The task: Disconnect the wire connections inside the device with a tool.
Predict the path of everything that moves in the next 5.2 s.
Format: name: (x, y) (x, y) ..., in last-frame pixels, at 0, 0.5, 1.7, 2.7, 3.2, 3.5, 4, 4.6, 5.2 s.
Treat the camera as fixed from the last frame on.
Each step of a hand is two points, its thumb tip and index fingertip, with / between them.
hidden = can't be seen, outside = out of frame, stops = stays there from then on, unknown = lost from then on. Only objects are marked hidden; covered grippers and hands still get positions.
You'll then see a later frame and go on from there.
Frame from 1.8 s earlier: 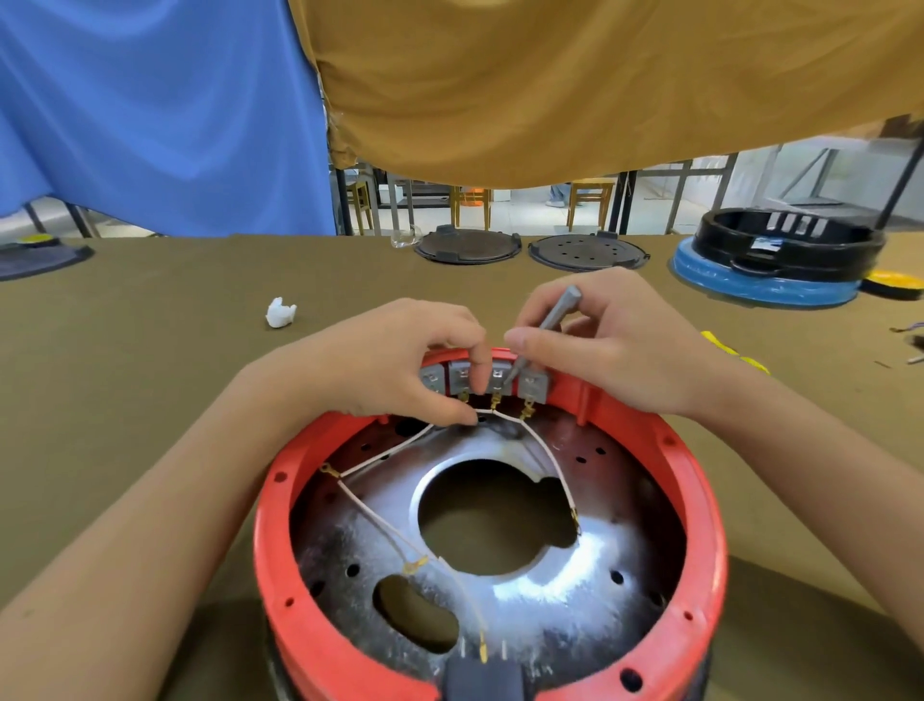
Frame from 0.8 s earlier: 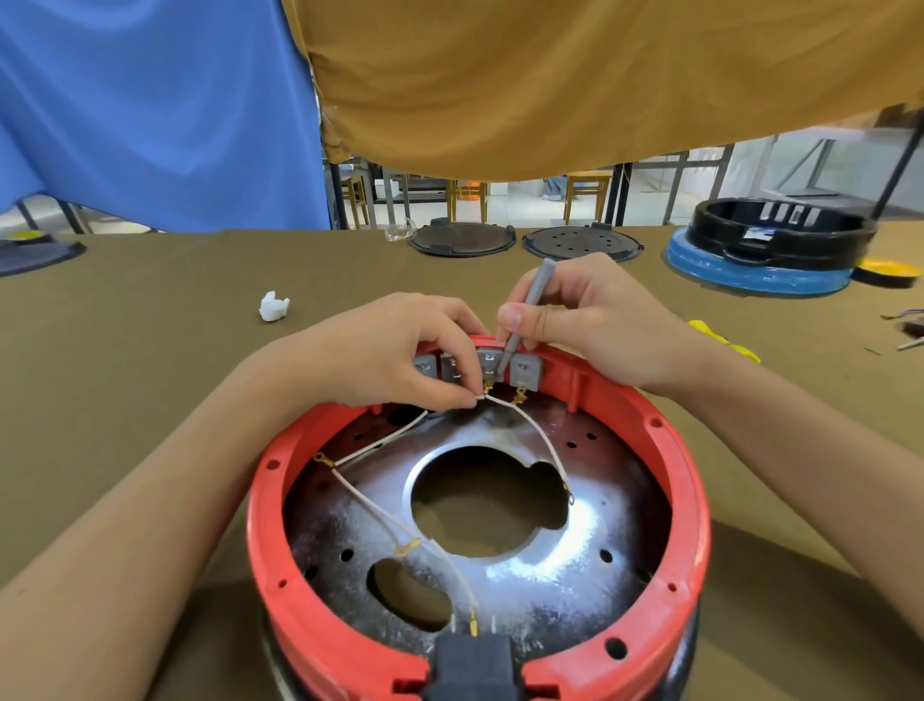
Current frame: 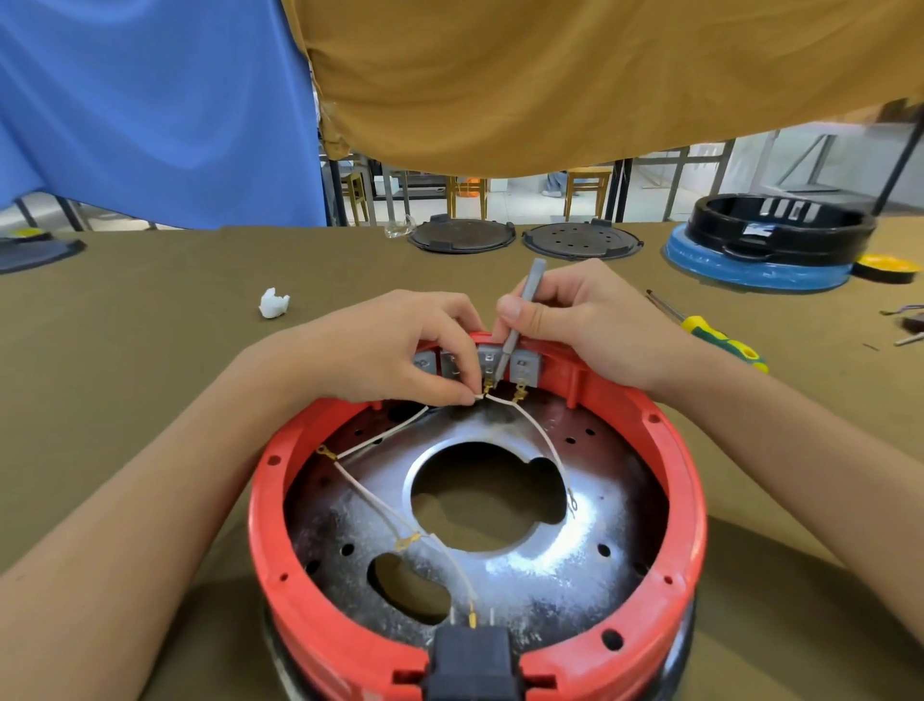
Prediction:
right hand: (499, 307)/(496, 338) (492, 337)/(496, 338) (484, 310)/(492, 332) (484, 318)/(493, 338) (486, 316)/(494, 334) (492, 314)/(496, 335) (492, 300)/(494, 332) (486, 314)/(493, 337) (489, 309)/(497, 341)

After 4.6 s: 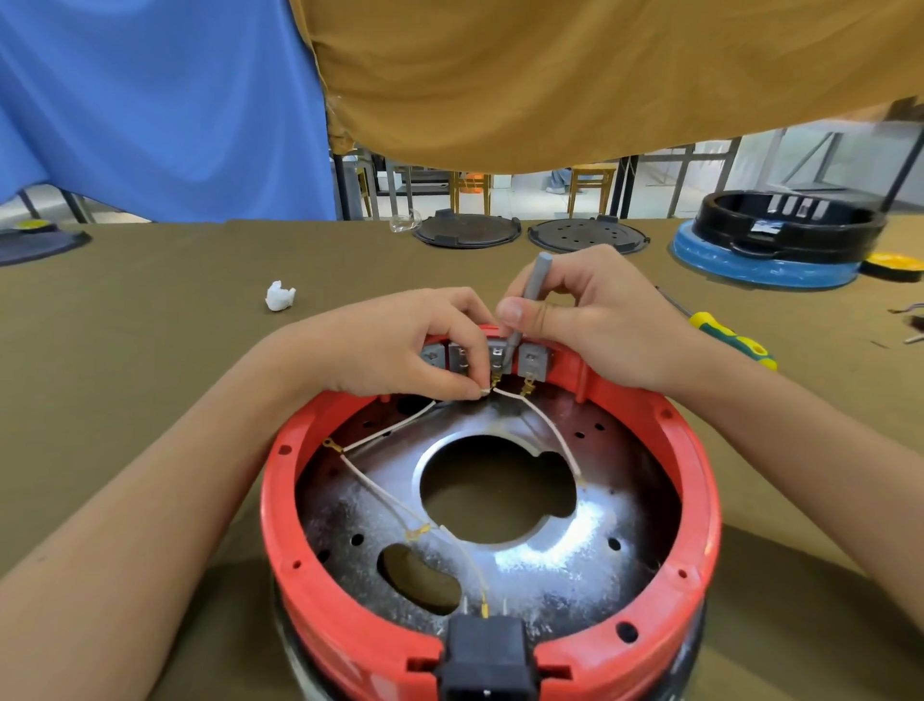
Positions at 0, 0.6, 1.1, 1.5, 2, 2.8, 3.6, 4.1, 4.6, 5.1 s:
red round appliance casing: (491, 529) (485, 529) (493, 512) (495, 514) (501, 516) (499, 507) (506, 492) (503, 472) (513, 466) (548, 456)
thin grey metal tool: (525, 304) (525, 308) (537, 257) (478, 407) (476, 385) (513, 348) (629, 274) (643, 305) (619, 308) (637, 310)
white wire harness with brass terminals: (433, 405) (443, 403) (418, 383) (397, 394) (371, 416) (379, 373) (522, 362) stops
left hand: (489, 394)/(494, 394) (492, 394)/(497, 395) (479, 373)/(494, 379) (479, 343)/(503, 325) (492, 329)/(512, 334) (480, 334)/(498, 321) (445, 330)/(448, 304) (462, 313)/(464, 300) (374, 361)/(404, 352) (428, 344)/(441, 321)
right hand: (495, 306)/(503, 329) (499, 301)/(506, 334) (508, 266)/(485, 288) (473, 397)/(469, 384) (497, 393)/(506, 387) (488, 364)/(521, 380) (572, 288)/(567, 305) (583, 335)/(663, 337) (589, 329)/(606, 344) (609, 327)/(615, 337)

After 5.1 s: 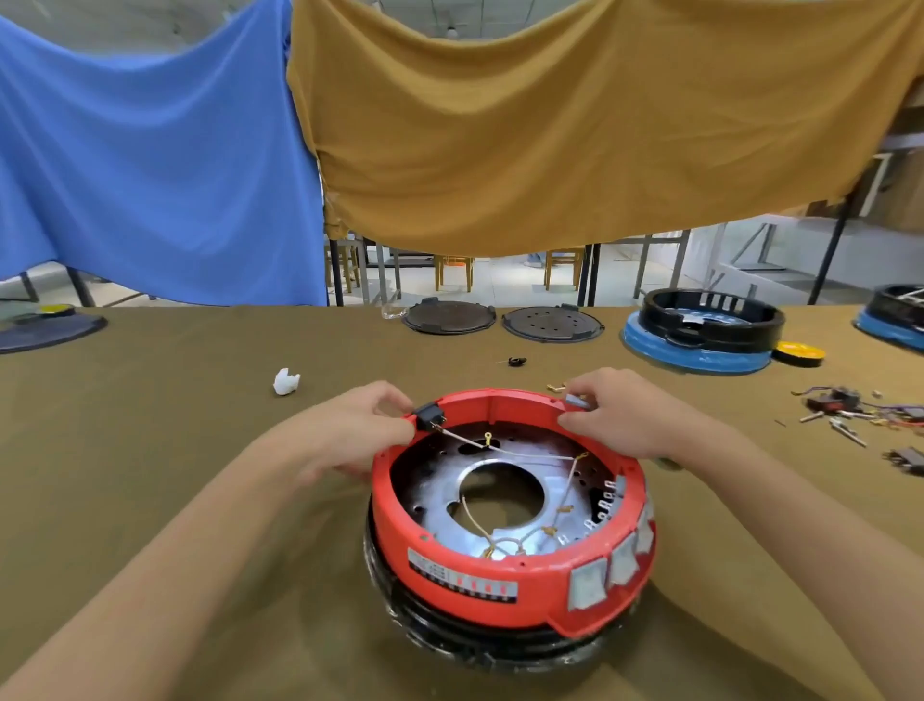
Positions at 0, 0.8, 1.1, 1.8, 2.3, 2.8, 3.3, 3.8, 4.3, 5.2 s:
red round appliance casing: (510, 523) (488, 524) stops
thin grey metal tool: (577, 402) (560, 353) (557, 370) (536, 378) (528, 379) (525, 381) (537, 376) (534, 371) (544, 370) (536, 372)
white wire harness with brass terminals: (541, 470) (541, 470) (531, 499) (526, 498) (529, 497) (534, 499) (536, 501) (529, 502) stops
left hand: (415, 431)/(425, 411) (487, 398)/(489, 395) (519, 415)/(500, 431) (516, 411)/(515, 424) (521, 413)/(517, 422) (521, 412)/(517, 425) (523, 415)/(518, 426) (521, 416)/(516, 426) stops
right hand: (556, 415)/(563, 422) (547, 321)/(535, 351) (546, 343)/(543, 373) (514, 365)/(520, 386) (505, 369)/(512, 390) (504, 380)/(513, 397) (520, 356)/(523, 381) (518, 346)/(521, 375) (537, 332)/(533, 367) (515, 353)/(526, 379)

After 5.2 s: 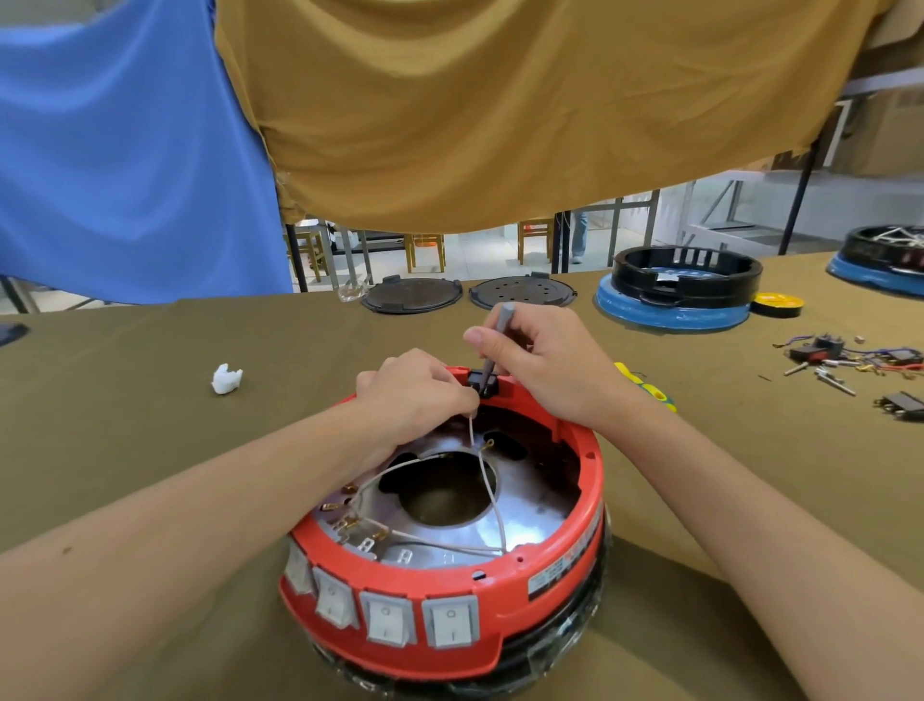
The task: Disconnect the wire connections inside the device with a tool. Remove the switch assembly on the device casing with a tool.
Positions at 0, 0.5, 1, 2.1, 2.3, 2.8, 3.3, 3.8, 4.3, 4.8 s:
red round appliance casing: (446, 532) (446, 532) (446, 532) (438, 509) (432, 513) (435, 525) (445, 524) (458, 526) (459, 522) (464, 539)
thin grey metal tool: (495, 344) (509, 329) (486, 302) (597, 310) (610, 311) (576, 360) (504, 327) (354, 337) (339, 332) (364, 356)
white wire harness with brass terminals: (481, 506) (484, 473) (458, 267) (529, 346) (535, 367) stops
black power socket: (482, 383) (482, 383) (482, 383) (482, 383) (482, 383) (482, 383) (482, 383) (475, 382) (467, 381) (443, 391)
left hand: (480, 394)/(473, 412) (474, 367)/(475, 374) (403, 228)/(412, 233) (385, 400)/(406, 388) (374, 402)/(395, 388) (368, 415)/(400, 391) (381, 406)/(419, 380) (368, 317)/(410, 357) (385, 352)/(341, 371) (399, 409)/(364, 388)
right hand: (469, 325)/(484, 354) (499, 301)/(491, 334) (512, 297)/(488, 318) (586, 344)/(573, 347) (602, 330)/(597, 324) (611, 386)/(579, 382) (526, 330)/(505, 323) (354, 356)/(372, 340) (441, 400)/(462, 383) (418, 412)/(436, 394)

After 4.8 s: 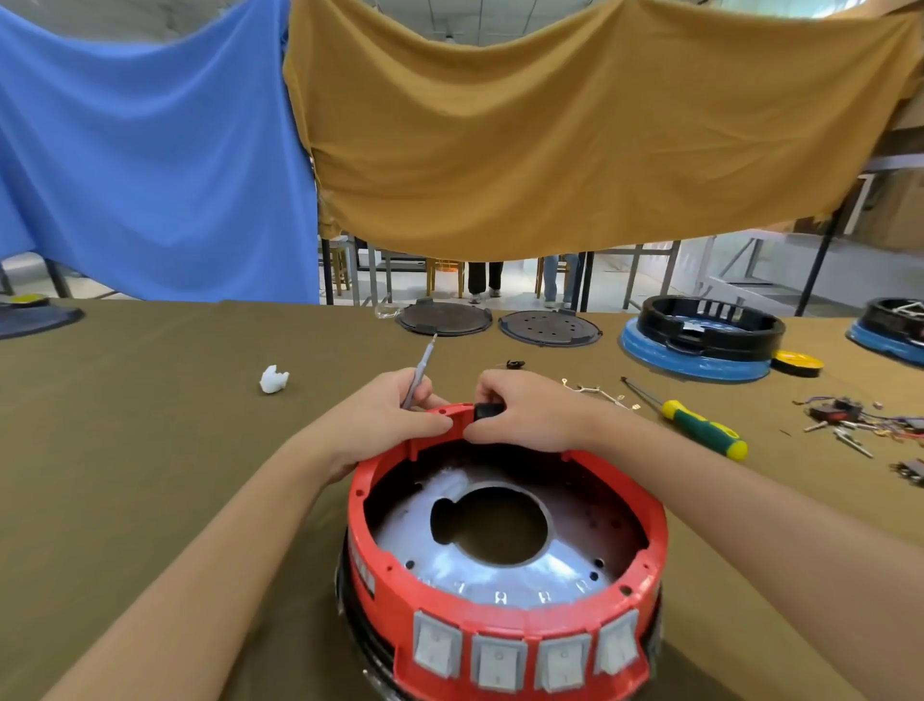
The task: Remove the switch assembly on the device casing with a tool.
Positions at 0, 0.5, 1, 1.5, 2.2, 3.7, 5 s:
red round appliance casing: (502, 552) (504, 562) (503, 551) (506, 544) (486, 575) (499, 586) (501, 593)
thin grey metal tool: (420, 371) (421, 375) (432, 339) (499, 325) (530, 400) (539, 406) (534, 416)
black power socket: (488, 412) (480, 411) (488, 415) (490, 414) (515, 433) (513, 433) (522, 440)
left hand: (445, 424)/(417, 401) (447, 425)/(419, 405) (442, 318)/(476, 344) (501, 430)/(495, 421) (516, 451)/(514, 424) (511, 445)/(517, 420) (519, 453)/(516, 430)
right hand: (462, 429)/(480, 414) (460, 421)/(480, 415) (476, 358)/(475, 366) (526, 332)/(515, 331) (540, 351)/(531, 384) (545, 365)/(531, 399) (518, 385)/(527, 420)

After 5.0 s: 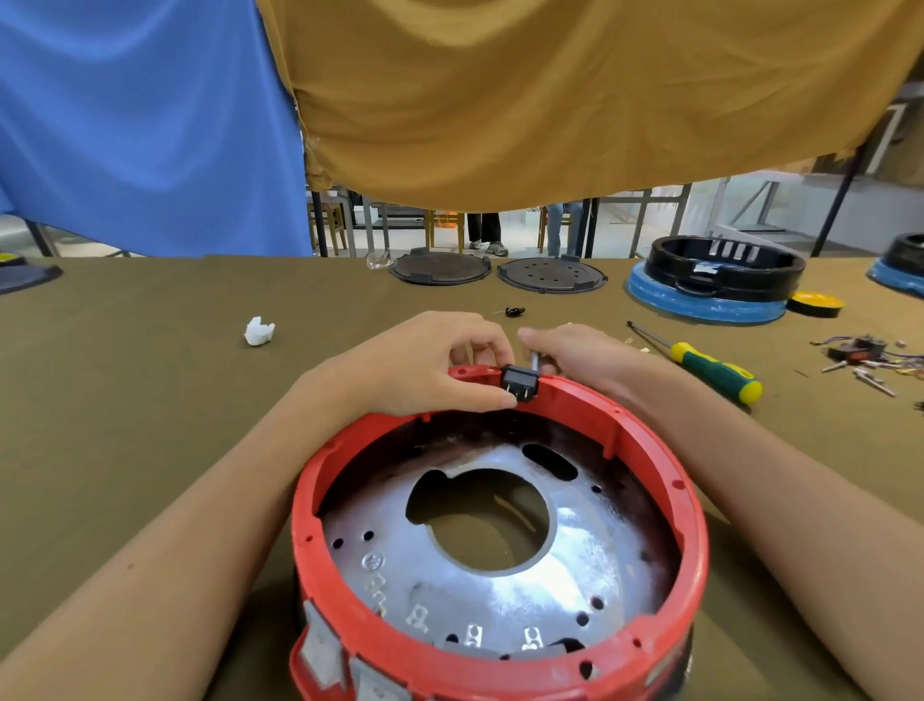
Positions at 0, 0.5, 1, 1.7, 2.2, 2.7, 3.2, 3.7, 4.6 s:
red round appliance casing: (498, 539) (502, 541) (497, 541) (496, 540) (498, 539) (494, 538) (489, 533) (496, 527) (496, 520)
black power socket: (520, 382) (518, 381) (517, 378) (517, 377) (518, 372) (519, 372) (517, 361) (514, 355) (527, 316)
left hand: (517, 395)/(514, 372) (517, 394)/(512, 371) (515, 391)/(512, 369) (514, 391)/(512, 368) (518, 380)/(527, 364) (517, 382)/(526, 365) (514, 372)/(519, 362) (515, 367)/(509, 360) (479, 371)/(484, 364)
right hand: (516, 327)/(527, 364) (517, 335)/(518, 354) (533, 381)/(544, 404) (523, 363)/(543, 393) (520, 374)/(535, 396) (508, 327)/(525, 372) (507, 356)/(535, 386) (518, 282)/(503, 297) (487, 316)/(498, 329)

